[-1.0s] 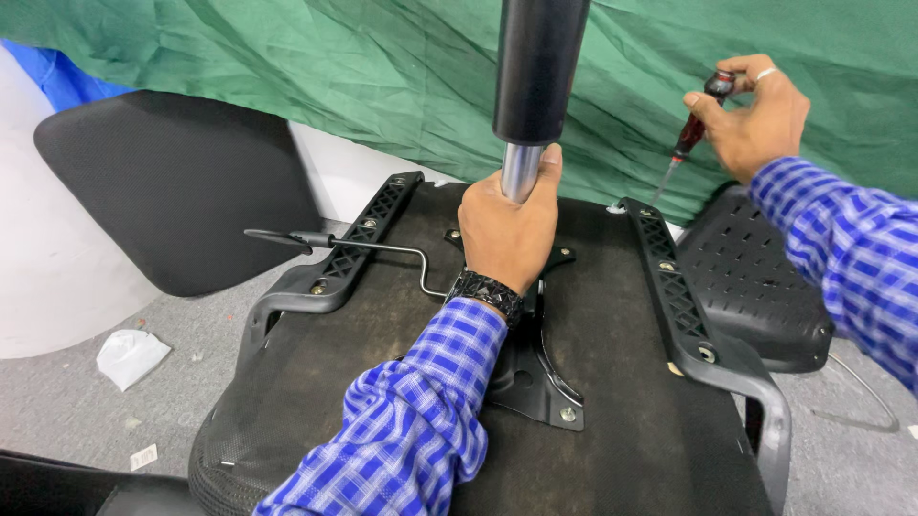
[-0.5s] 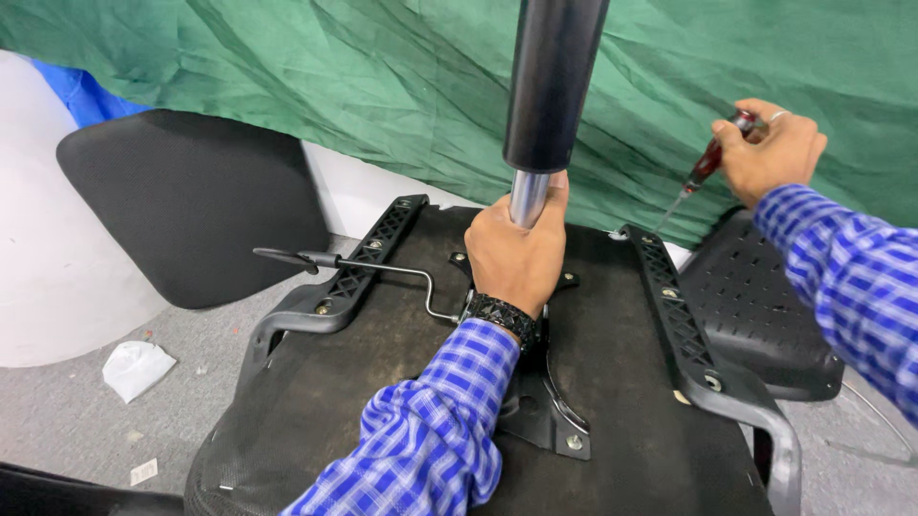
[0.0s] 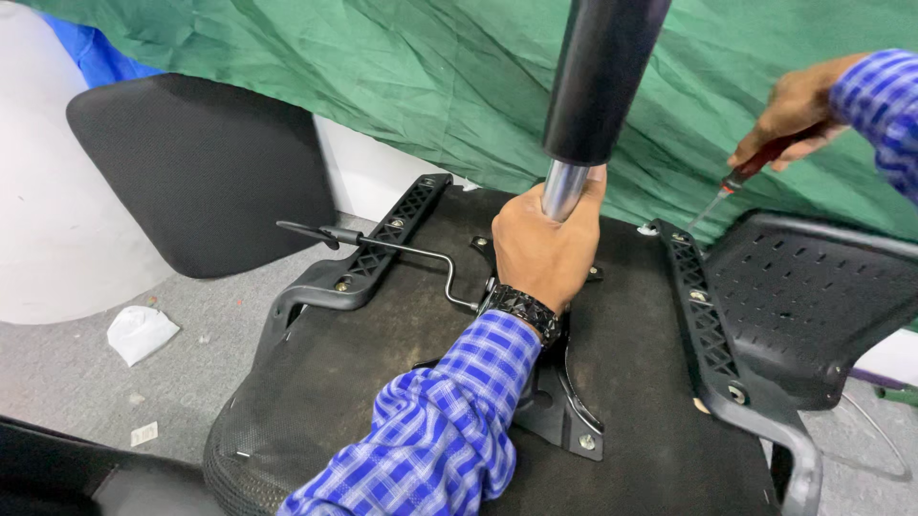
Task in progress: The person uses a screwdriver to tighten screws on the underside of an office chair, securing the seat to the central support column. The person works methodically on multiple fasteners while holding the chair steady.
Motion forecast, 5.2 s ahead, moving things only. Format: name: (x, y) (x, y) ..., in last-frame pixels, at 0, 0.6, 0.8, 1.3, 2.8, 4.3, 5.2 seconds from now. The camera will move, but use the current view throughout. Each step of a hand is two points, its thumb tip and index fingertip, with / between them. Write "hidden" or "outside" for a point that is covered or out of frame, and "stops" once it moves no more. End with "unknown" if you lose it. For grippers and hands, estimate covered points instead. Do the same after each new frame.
red and black screwdriver: (749, 168) (729, 183) (734, 187) (726, 161) (727, 167) (727, 159) (743, 169)
right hand: (733, 157)/(756, 165) (722, 191)/(726, 184) (747, 200)/(744, 188) (701, 133)/(730, 139) (734, 119)/(774, 92) (739, 128)/(749, 101) (767, 143)/(793, 115)

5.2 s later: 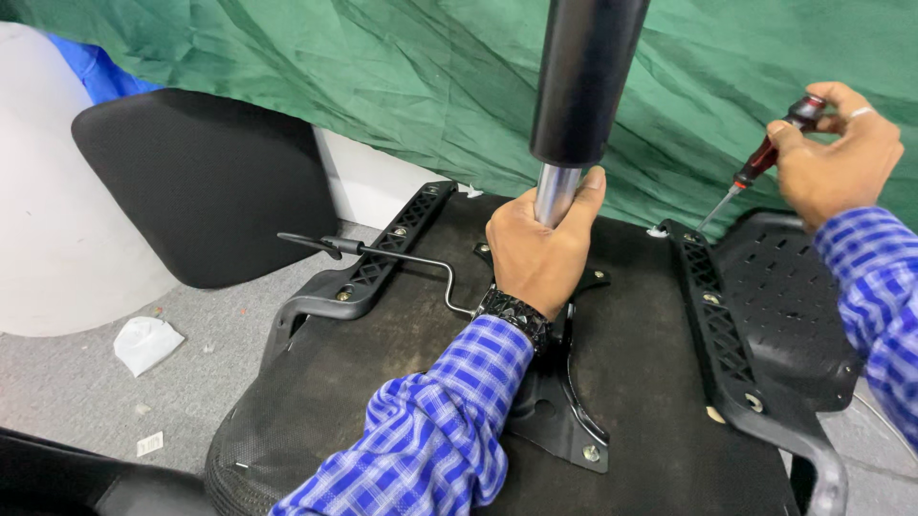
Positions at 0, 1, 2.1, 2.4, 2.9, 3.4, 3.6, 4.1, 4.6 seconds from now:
red and black screwdriver: (757, 163) (735, 160) (809, 352) (832, 415) outside outside outside (432, 510) outside
black office chair with support column: (534, 358) (535, 352) (557, 387) (571, 414) (590, 359) (562, 443) (607, 505) (607, 506) (623, 482)
left hand: (599, 173)/(577, 229) (602, 173)/(581, 217) (625, 137)/(601, 166) (637, 92)/(597, 148) outside outside (797, 55)/(663, 109) (792, 169)/(678, 207) (797, 185)/(717, 226)
right hand: (783, 135)/(810, 106) (752, 131)/(763, 99) (789, 364)/(756, 366) (832, 370)/(776, 377) outside outside outside outside (428, 454)/(433, 453)

